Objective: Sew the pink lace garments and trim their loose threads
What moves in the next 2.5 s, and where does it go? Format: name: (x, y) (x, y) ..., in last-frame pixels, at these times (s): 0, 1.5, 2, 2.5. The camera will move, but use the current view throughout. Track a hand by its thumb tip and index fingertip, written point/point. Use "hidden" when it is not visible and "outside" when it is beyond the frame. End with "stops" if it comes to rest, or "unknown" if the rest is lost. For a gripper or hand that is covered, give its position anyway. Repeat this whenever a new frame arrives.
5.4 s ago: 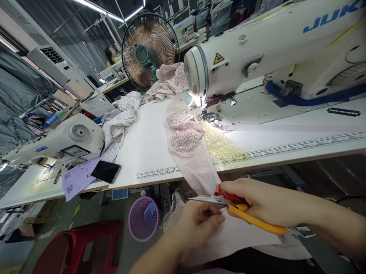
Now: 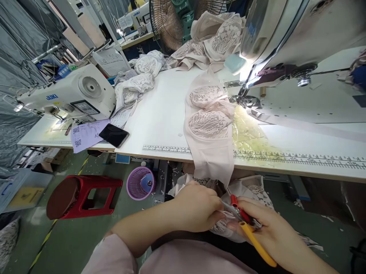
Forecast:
pink lace bra: (232, 221) (215, 224) (223, 222) (246, 230)
left hand: (223, 216)/(216, 214) (223, 223)/(211, 203) (219, 202)/(213, 200) (262, 230)/(254, 225)

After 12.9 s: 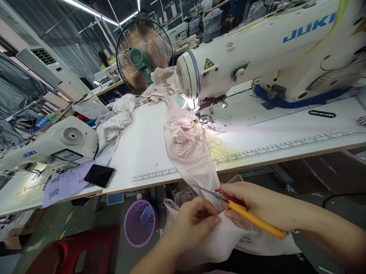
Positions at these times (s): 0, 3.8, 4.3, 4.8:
red and yellow scissors: (234, 204) hidden hidden (234, 227)
pink lace bra: (220, 232) (226, 232) (232, 219) (227, 234)
left hand: (223, 220)/(214, 219) (217, 236)/(217, 219) (200, 228)/(197, 224) (223, 239)/(214, 232)

